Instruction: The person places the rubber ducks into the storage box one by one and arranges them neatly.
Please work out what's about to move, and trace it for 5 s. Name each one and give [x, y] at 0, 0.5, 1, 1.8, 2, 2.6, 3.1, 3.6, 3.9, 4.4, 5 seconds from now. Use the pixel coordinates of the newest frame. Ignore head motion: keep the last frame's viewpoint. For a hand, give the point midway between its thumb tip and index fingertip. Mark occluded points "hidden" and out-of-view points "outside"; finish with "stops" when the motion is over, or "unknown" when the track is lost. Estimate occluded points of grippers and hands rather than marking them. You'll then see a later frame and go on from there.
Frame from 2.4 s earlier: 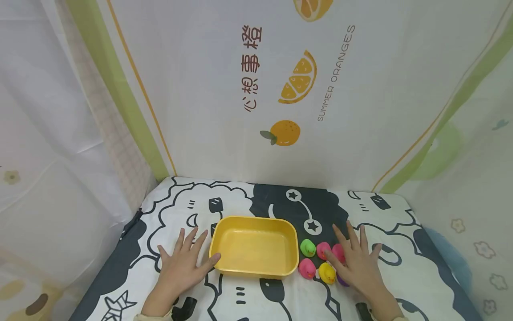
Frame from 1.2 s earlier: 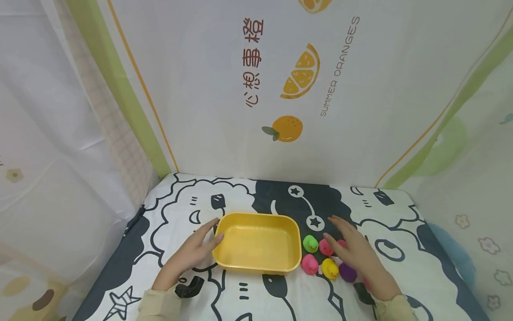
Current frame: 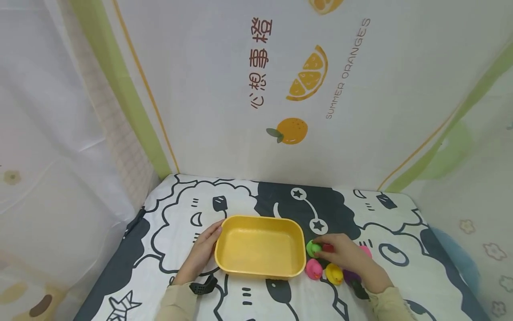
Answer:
green rubber duck: [313, 249] [314, 246] [315, 233] [299, 218] [288, 219] [262, 226] [251, 230] [243, 234] [239, 235] stops
right hand: [309, 251] [310, 246] [312, 231] [296, 217] [284, 217] [258, 225] [245, 228] [236, 233] [233, 235] [232, 234] [230, 231]

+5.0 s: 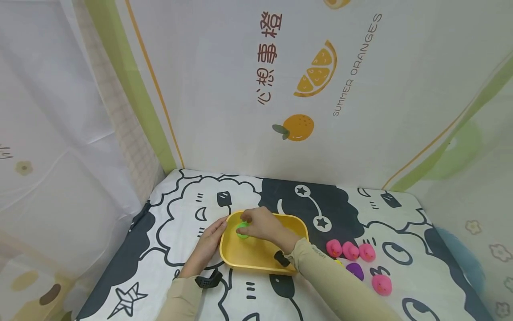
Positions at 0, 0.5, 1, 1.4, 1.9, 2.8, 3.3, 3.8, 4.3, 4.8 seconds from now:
right hand: [235, 227] [240, 223] [261, 215] [283, 214] [311, 217] [330, 237] [331, 243] [331, 246] stops

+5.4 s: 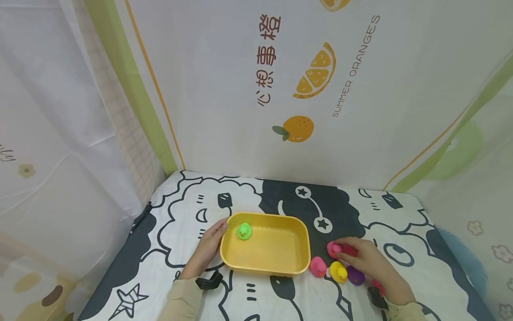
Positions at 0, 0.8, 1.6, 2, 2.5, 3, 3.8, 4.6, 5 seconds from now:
pink rubber duck: [334, 249] [334, 249] [334, 246] [331, 241] [319, 226] [294, 220] [264, 232] [260, 234] [259, 233]
right hand: [331, 250] [331, 249] [331, 247] [329, 241] [317, 227] [289, 221] [257, 233] [252, 234] [252, 235]

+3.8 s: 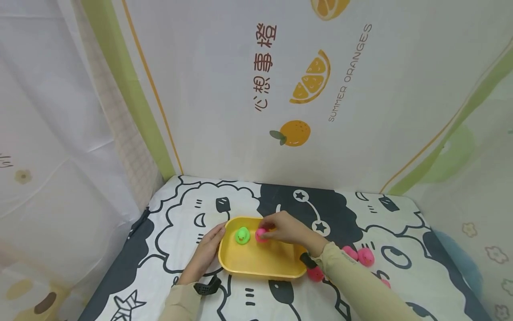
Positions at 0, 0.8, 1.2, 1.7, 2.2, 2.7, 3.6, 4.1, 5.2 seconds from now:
right hand: [255, 236] [250, 237] [250, 238] [250, 237] [258, 231] [284, 226] [349, 247] [353, 255] [350, 257]

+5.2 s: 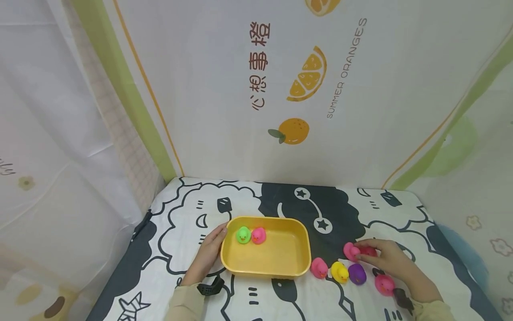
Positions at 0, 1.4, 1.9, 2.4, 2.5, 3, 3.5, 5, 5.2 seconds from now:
pink rubber duck: [352, 251] [347, 238] [334, 229] [311, 223] [305, 223] [281, 231] [275, 241] stops
right hand: [352, 254] [346, 239] [334, 229] [311, 224] [304, 225] [279, 231] [270, 241] [271, 236] [276, 233]

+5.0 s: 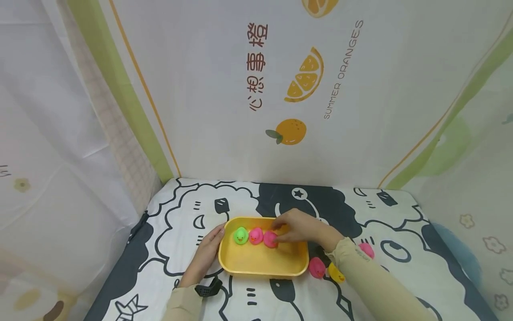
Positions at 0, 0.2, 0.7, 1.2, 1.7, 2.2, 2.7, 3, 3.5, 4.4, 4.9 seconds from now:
right hand: [269, 237] [274, 234] [293, 228] [324, 227] [345, 235] [360, 243] [361, 250] stops

